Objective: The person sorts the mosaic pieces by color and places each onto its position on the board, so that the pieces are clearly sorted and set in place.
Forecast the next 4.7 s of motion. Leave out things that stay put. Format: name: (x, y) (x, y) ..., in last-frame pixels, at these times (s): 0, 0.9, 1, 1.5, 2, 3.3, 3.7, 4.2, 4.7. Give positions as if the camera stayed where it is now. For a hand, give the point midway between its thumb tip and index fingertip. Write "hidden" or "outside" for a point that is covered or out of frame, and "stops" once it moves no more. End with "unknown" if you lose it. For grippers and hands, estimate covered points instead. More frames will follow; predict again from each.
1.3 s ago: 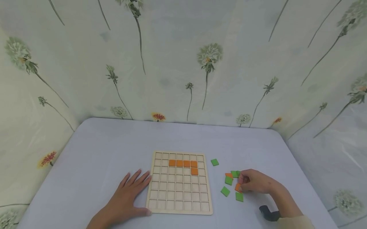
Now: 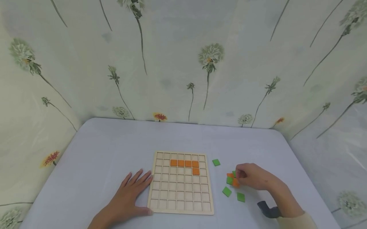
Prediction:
orange square tile: (236, 183) (214, 167) (210, 166) (202, 167) (193, 169) (188, 170) stops
right hand: (243, 178) (222, 164) (218, 163) (209, 164) (201, 165) (196, 166) (196, 166) (197, 165) (202, 165)

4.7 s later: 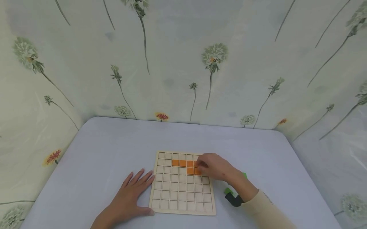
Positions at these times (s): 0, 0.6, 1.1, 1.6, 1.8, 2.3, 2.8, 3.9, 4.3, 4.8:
orange square tile: hidden hidden hidden (232, 176) (232, 176) (232, 177) (232, 177) (225, 173) (211, 167) (197, 164)
right hand: (204, 165) (217, 163) (226, 163) (231, 167) (234, 169) (236, 175) (237, 175) (230, 169) (216, 165) (200, 162)

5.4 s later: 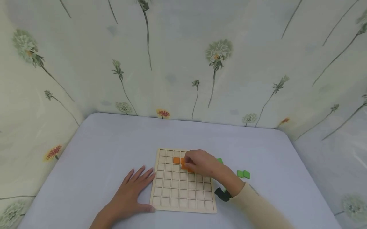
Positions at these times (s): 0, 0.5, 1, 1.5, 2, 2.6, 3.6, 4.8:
right hand: (192, 163) (191, 165) (193, 164) (198, 161) (210, 162) (227, 167) (237, 179) (238, 180)

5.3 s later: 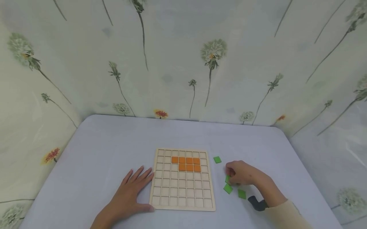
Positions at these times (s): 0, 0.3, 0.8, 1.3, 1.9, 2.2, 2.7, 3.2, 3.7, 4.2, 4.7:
green square tile: (228, 180) (227, 180) (226, 178) (216, 175) (194, 172) (184, 173) (175, 177) (174, 180) stops
right hand: (235, 177) (234, 176) (233, 173) (224, 170) (202, 168) (192, 169) (183, 173) (183, 175) (184, 174) (186, 174) (191, 172)

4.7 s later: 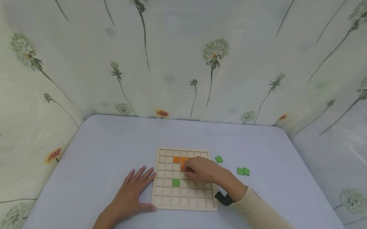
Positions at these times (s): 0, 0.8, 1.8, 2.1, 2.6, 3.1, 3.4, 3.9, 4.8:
right hand: (192, 172) (203, 168) (221, 162) (223, 159) (224, 157) (224, 157) (224, 157) (225, 157) (223, 161)

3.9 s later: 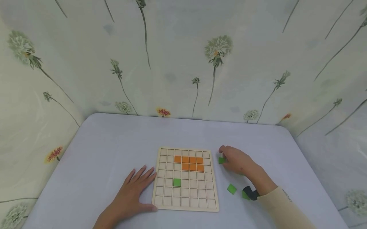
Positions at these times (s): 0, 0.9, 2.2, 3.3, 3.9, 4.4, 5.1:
green square tile: (222, 160) (219, 162) (194, 176) (186, 182) stops
right hand: (228, 157) (225, 161) (202, 174) (195, 180) (193, 181) (193, 181) (196, 179)

